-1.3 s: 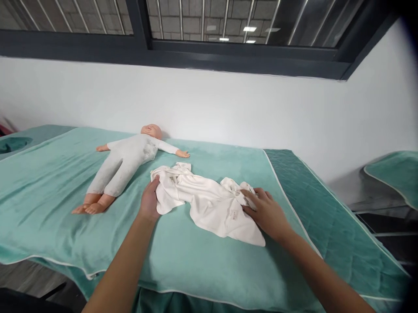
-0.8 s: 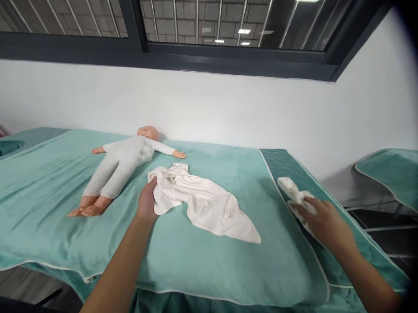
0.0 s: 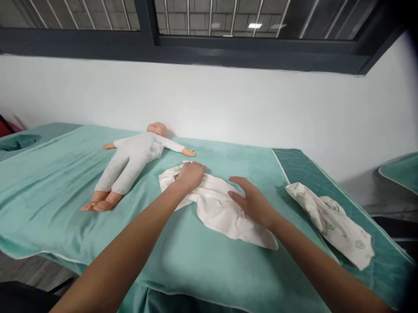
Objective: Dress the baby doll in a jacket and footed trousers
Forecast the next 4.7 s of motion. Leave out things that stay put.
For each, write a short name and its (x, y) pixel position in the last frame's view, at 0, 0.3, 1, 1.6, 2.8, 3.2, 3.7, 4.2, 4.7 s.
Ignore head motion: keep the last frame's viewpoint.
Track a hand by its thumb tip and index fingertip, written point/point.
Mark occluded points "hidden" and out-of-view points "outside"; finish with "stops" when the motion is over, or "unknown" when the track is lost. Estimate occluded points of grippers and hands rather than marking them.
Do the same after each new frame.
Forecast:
white printed baby jacket: (214, 202) (225, 198) (273, 203) (238, 183) (224, 198) (219, 195) (217, 179) stops
left hand: (202, 174)/(206, 175) (216, 157)/(224, 155) (246, 132)/(266, 126) (199, 151)/(215, 141) (207, 181)/(207, 178) (209, 176)/(205, 168) (210, 164)/(206, 152) (210, 163)/(204, 156) (209, 173)/(203, 166)
right hand: (232, 191)/(229, 180) (223, 166)/(225, 168) (269, 147)/(296, 159) (295, 156)/(289, 163) (244, 186)/(235, 176) (227, 181)/(234, 172) (225, 166)/(233, 154) (225, 165)/(231, 157) (222, 171)/(229, 163)

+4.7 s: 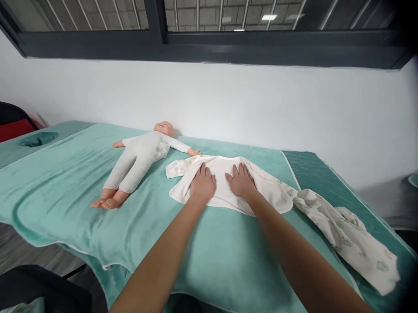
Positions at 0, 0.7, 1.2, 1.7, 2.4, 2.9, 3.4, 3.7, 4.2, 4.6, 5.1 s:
white printed baby jacket: (221, 183) (225, 185) (226, 184) (227, 186) (229, 186) (229, 186) (227, 186) (228, 187) (229, 186) (226, 186) (230, 187)
left hand: (214, 175)/(209, 168) (199, 210)/(207, 201) (192, 202)/(196, 200) stops
right hand: (228, 173)/(236, 165) (248, 219)/(243, 213) (246, 216)/(242, 216) (286, 188)/(287, 184) (292, 184)/(294, 177) (265, 171)/(263, 172) (262, 178)/(261, 178) (273, 173)/(272, 176) (263, 171)/(258, 181) (246, 181)/(257, 189) (264, 176)/(258, 173)

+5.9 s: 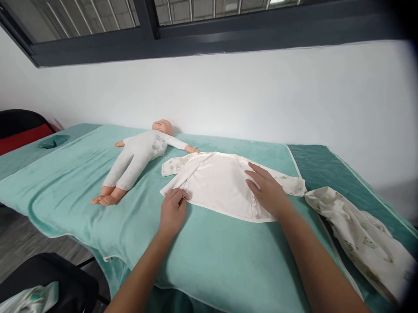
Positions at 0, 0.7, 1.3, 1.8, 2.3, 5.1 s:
baby doll: (144, 147) (144, 147) (144, 147) (144, 147) (144, 147) (224, 171)
white printed baby jacket: (223, 185) (215, 186) (211, 180) (218, 179) (221, 181) (248, 193)
left hand: (181, 199)/(188, 201) (179, 190)/(178, 185) (177, 190)/(181, 184) (169, 170)/(175, 168) (167, 171)/(174, 168) (211, 173)/(217, 173)
right hand: (249, 180)/(245, 172) (244, 185)/(244, 173) (192, 167)/(195, 167) (195, 165)/(199, 168) (212, 163)/(216, 169) (232, 140)/(241, 141)

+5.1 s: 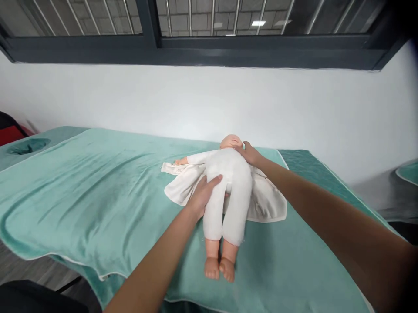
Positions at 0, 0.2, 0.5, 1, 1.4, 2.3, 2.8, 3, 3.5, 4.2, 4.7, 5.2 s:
baby doll: (229, 174) (230, 173) (228, 179) (232, 178) (234, 179) (237, 178) (235, 177) (235, 178) (236, 177) (223, 172) stops
white printed baby jacket: (256, 193) (256, 193) (192, 185) (206, 196) (206, 191) (205, 189) (207, 191) (208, 189) (208, 187) (248, 194) (210, 169) (212, 175)
left hand: (222, 175)/(223, 175) (213, 174)/(218, 181) (206, 174)/(209, 184) (206, 176)/(208, 174) (190, 168)/(193, 169) (182, 165)/(184, 168) (189, 168)/(192, 167) (190, 170)/(189, 168) (192, 169)/(192, 169) (212, 149)/(212, 151) (235, 181)/(239, 176) (212, 197)/(215, 196)
right hand: (234, 145)/(240, 145) (235, 144)/(240, 145) (203, 160)/(202, 153) (195, 162)/(197, 157) (195, 165)/(195, 160) (197, 167)/(203, 165) (200, 163)/(203, 161) (212, 161)/(213, 157) (258, 165)/(257, 166) (239, 168)/(238, 162) stops

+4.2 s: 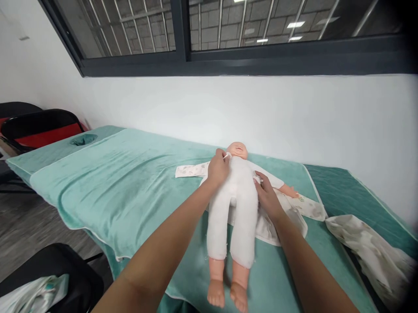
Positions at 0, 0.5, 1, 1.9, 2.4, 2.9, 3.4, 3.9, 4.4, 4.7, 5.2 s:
white printed baby jacket: (261, 209) (223, 177) (224, 182) (224, 186) (224, 186) (224, 186) (224, 186) (224, 184) (224, 189) (261, 210) (266, 210)
left hand: (228, 157)/(227, 158) (247, 193)/(252, 189) (222, 205)/(225, 205) (191, 182)/(188, 171) (185, 175)/(179, 165) (188, 191)/(188, 180) (205, 212)/(207, 212) (216, 191)/(218, 183) (244, 163)/(245, 160) (285, 184)/(285, 178) (272, 179)/(277, 175)
right hand: (254, 179)/(254, 172) (255, 180)/(254, 172) (255, 181)/(255, 174) (255, 181)/(255, 174) (255, 181)/(256, 174) (255, 181)/(255, 174) (255, 182)/(254, 172) (252, 185)/(250, 173) (251, 184)/(249, 172) (253, 185)/(246, 177) (269, 188)/(262, 188)

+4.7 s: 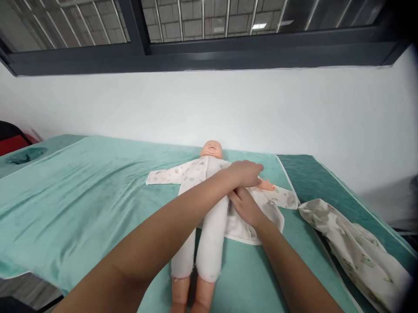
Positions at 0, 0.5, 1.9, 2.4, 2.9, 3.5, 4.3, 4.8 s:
baby doll: (208, 184) (207, 184) (205, 182) (208, 187) (205, 193) stops
white printed baby jacket: (238, 213) (243, 212) (247, 203) (233, 192) (218, 194) (213, 186) (204, 191) (206, 192)
left hand: (259, 181)/(259, 174) (247, 177)/(253, 173) (241, 179)/(242, 179) (233, 170)/(233, 167) (224, 172)/(232, 164) (200, 163)/(204, 160) (179, 228)/(181, 210) (169, 227)/(172, 229)
right hand: (228, 188)/(222, 179) (244, 188)/(238, 189) (289, 172)/(291, 183) (239, 194)/(238, 173) (223, 207)/(218, 185) (210, 222)/(207, 197) (221, 228)/(212, 214) (240, 234)/(242, 212)

